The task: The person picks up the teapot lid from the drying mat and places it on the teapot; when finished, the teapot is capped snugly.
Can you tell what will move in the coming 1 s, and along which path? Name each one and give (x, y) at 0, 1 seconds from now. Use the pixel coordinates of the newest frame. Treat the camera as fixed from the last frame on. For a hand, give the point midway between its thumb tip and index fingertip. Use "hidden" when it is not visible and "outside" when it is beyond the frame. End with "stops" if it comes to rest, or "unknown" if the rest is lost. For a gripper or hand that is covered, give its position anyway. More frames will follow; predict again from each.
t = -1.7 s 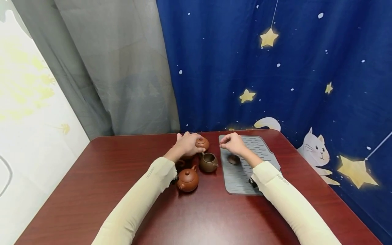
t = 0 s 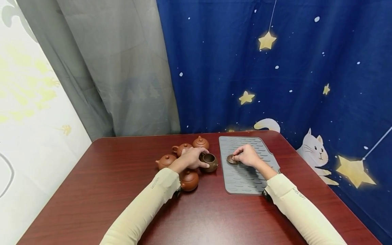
dark brown round teapot lid: (232, 159) (216, 154)
right hand: (230, 158) (215, 153)

